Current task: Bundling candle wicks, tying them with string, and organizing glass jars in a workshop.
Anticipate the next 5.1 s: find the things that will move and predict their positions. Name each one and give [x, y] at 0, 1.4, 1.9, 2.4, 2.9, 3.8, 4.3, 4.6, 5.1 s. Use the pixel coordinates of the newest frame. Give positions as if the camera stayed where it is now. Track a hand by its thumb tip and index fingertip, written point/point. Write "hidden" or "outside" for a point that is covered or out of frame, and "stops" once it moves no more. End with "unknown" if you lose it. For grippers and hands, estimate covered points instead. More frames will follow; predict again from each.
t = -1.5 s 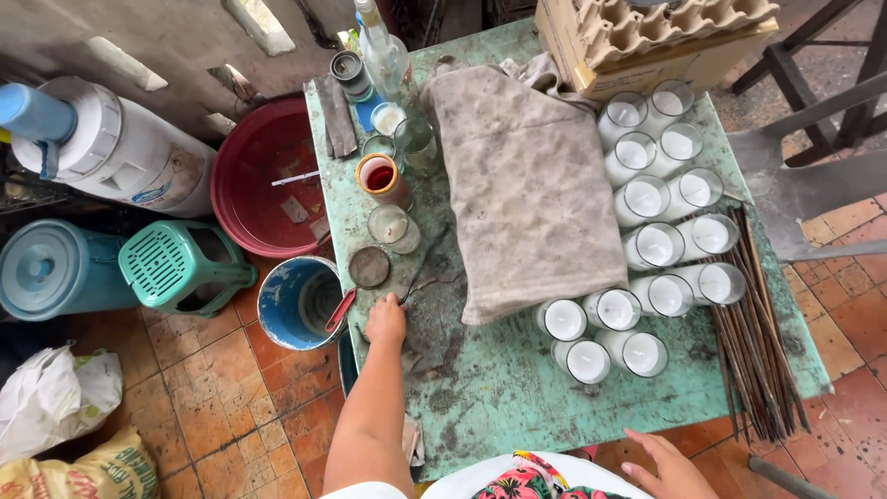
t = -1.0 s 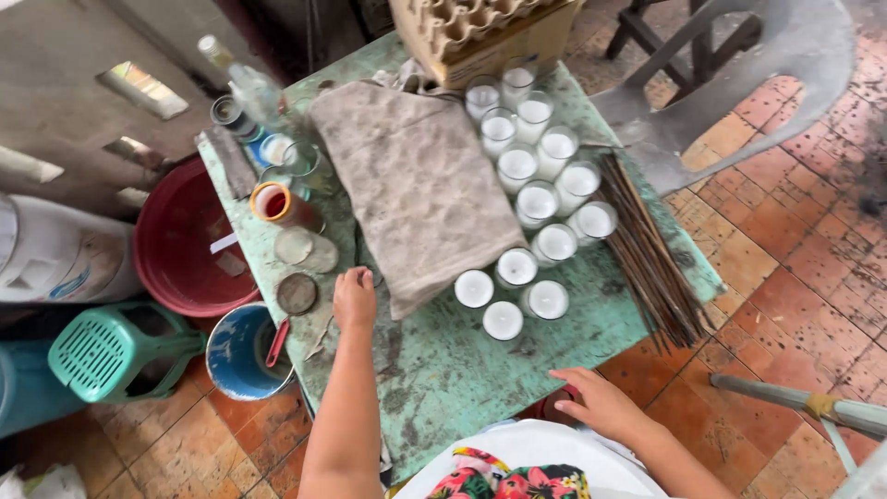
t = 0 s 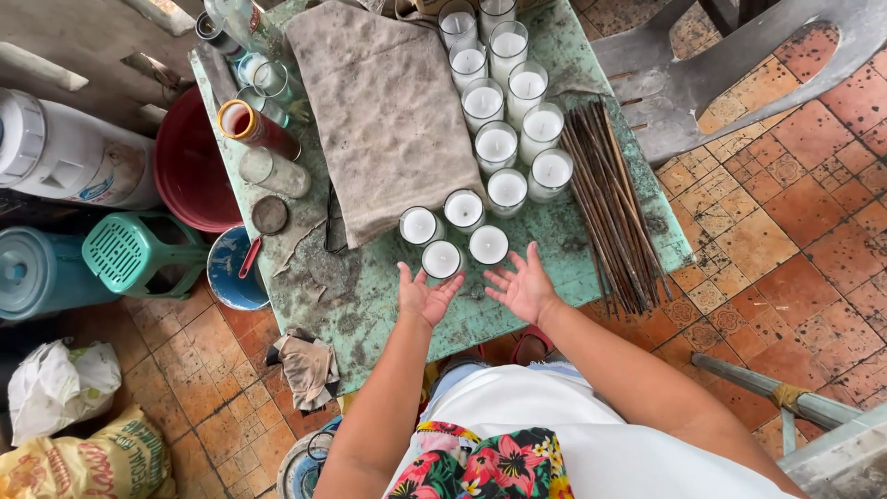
bundle of brown wooden sticks: [613, 208] [601, 204] [591, 203] [595, 215] [611, 251] [543, 286] [542, 299] [565, 295] [592, 304]
left hand: [398, 262]/[429, 262] [616, 272]/[595, 273] [623, 277]/[591, 271] [574, 318]/[557, 295] [546, 304]/[543, 279] [532, 291]/[541, 262] [534, 288]/[544, 287] [530, 318]/[536, 262] [427, 346]/[430, 331]
right hand: [535, 236]/[513, 253] [602, 255]/[629, 254] [565, 264]/[601, 258] [573, 230]/[561, 235] [538, 281]/[554, 260] [503, 286]/[530, 268] [489, 292]/[538, 256] [516, 272]/[526, 279] [550, 279]/[571, 286]

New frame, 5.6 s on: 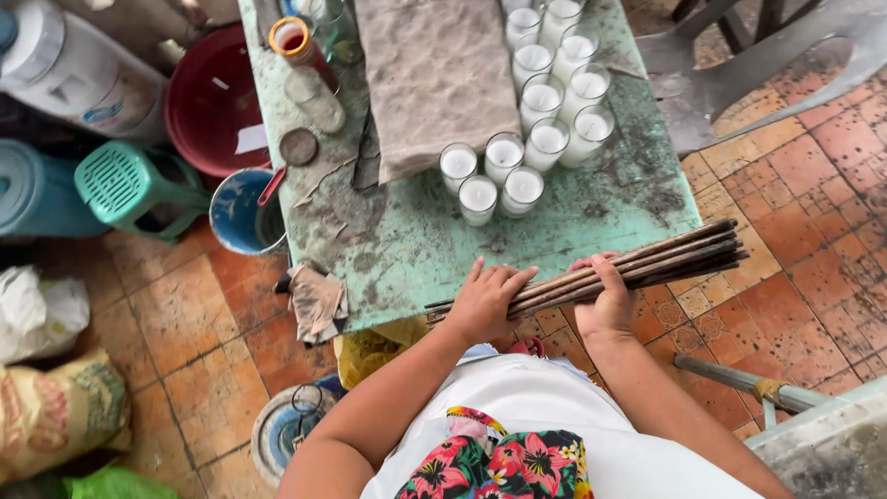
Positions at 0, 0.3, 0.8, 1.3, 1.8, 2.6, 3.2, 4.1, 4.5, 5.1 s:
bundle of brown wooden sticks: [589, 279] [588, 328] [499, 263] [426, 209] [504, 239] [562, 299] [579, 309] [554, 295] [543, 292] [768, 267]
white candle in a glass jar: [478, 198] [478, 198] [478, 198] [478, 198] [478, 198] [412, 192] [419, 176] stops
white candle in a glass jar: [521, 191] [521, 191] [521, 191] [521, 191] [521, 191] [521, 191] [521, 191] [409, 229] [380, 196] [377, 188]
left hand: [518, 324]/[534, 270] [511, 352]/[509, 319] [461, 319]/[464, 299] [419, 297]/[429, 280] [466, 219]/[449, 232] [401, 201]/[402, 204] [433, 193]/[441, 209] [396, 236]/[399, 232] [366, 199]/[374, 206] [433, 229]/[434, 234]
right hand: [592, 254]/[609, 259] [569, 282]/[579, 283] [531, 273]/[531, 298] [489, 318]/[477, 255] [521, 322]/[514, 304] [566, 369]/[564, 343] [562, 374]/[566, 355] [560, 358]/[564, 337] [553, 357]/[561, 331] [652, 299]/[676, 304]

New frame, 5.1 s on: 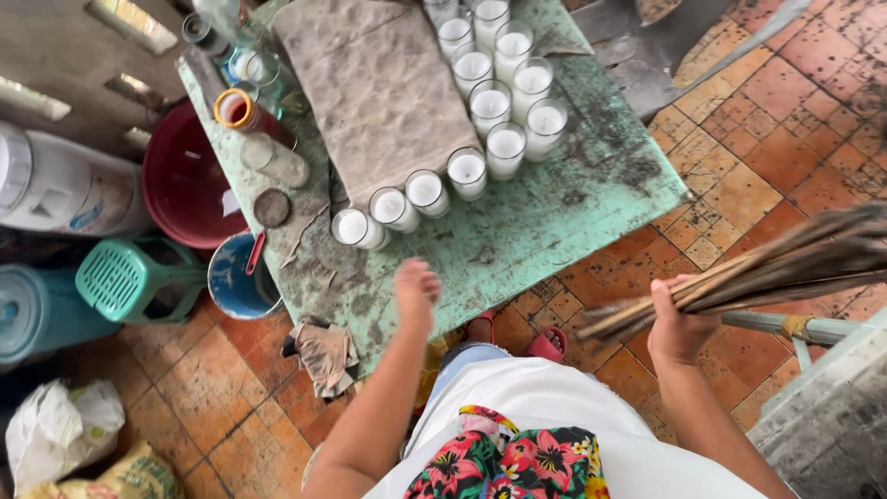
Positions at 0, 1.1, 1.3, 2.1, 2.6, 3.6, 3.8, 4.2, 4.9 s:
bundle of brown wooden sticks: [735, 280] [562, 225] [564, 231] [601, 313] outside hidden hidden hidden hidden
left hand: [418, 261]/[421, 264] [449, 260]/[441, 231] [449, 253]/[434, 219] [470, 258]/[450, 225] [708, 401]/[715, 387] outside outside outside outside
right hand: [653, 280]/[678, 280] [610, 386]/[621, 370] [605, 384]/[598, 361] unknown

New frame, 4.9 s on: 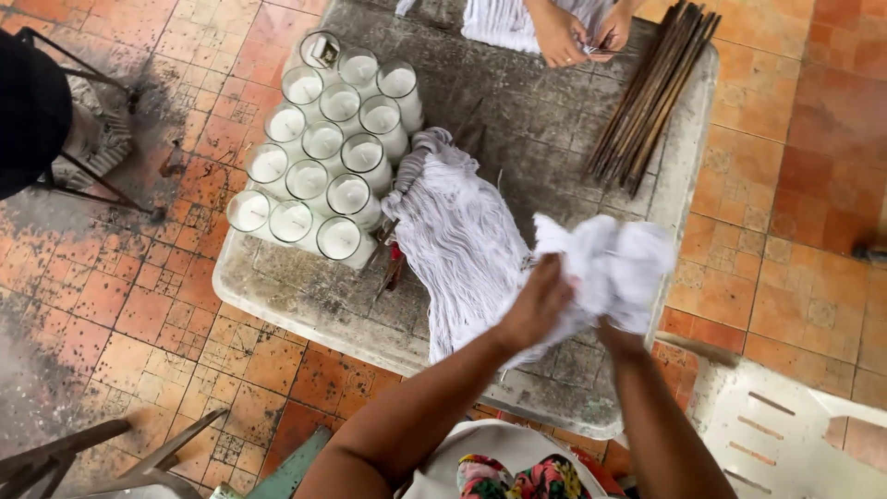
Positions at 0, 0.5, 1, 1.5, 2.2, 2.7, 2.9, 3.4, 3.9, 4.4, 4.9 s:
large loose bundle of white wicks: [607, 274] [670, 277] [621, 262] [614, 257] stops
stick strung with white wicks: [460, 249] [460, 249] [460, 249] [460, 249] [460, 249] [460, 249] [460, 249] [460, 249] [460, 249] [460, 249] [473, 272]
small tangle of white string: hidden hidden hidden hidden hidden hidden hidden hidden [540, 338] [570, 392] [573, 368]
small bunch of white wicks: [446, 169] [446, 169] [442, 157] [580, 278] [570, 225] [570, 225] [570, 225] [570, 225] hidden hidden hidden
left hand: [583, 284]/[580, 256] [626, 274]/[629, 265] [446, 186]/[443, 155] [584, 297]/[594, 270] [478, 221]/[482, 210] [448, 208]/[454, 202] [465, 200]/[468, 189] [483, 307]/[484, 299] [492, 305]/[497, 297] [525, 257]/[517, 249] [530, 350]/[536, 323]
right hand: [587, 264]/[583, 252] [633, 257]/[643, 233] [571, 267]/[578, 213] [537, 312]/[559, 247] [575, 292]/[603, 237] [567, 298]/[602, 236] [570, 296]/[602, 235] [581, 287]/[603, 238] [546, 349]/[555, 315] [584, 391]/[579, 384] [579, 368]/[584, 356]

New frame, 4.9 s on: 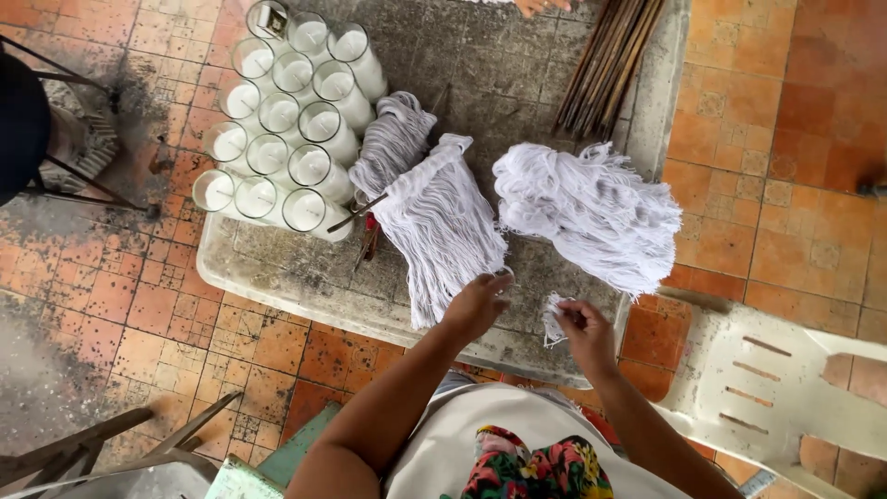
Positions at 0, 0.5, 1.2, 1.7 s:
stick strung with white wicks: [438, 229] [438, 213] [477, 243] [522, 331]
small tangle of white string: [554, 319] [527, 304] stops
left hand: [502, 302]/[508, 275] [377, 195]/[370, 173] [395, 279]/[394, 244] [497, 355]/[491, 320]
right hand: [552, 315]/[556, 304] [515, 346]/[521, 314] [587, 204]/[595, 130] [499, 348]/[567, 245]

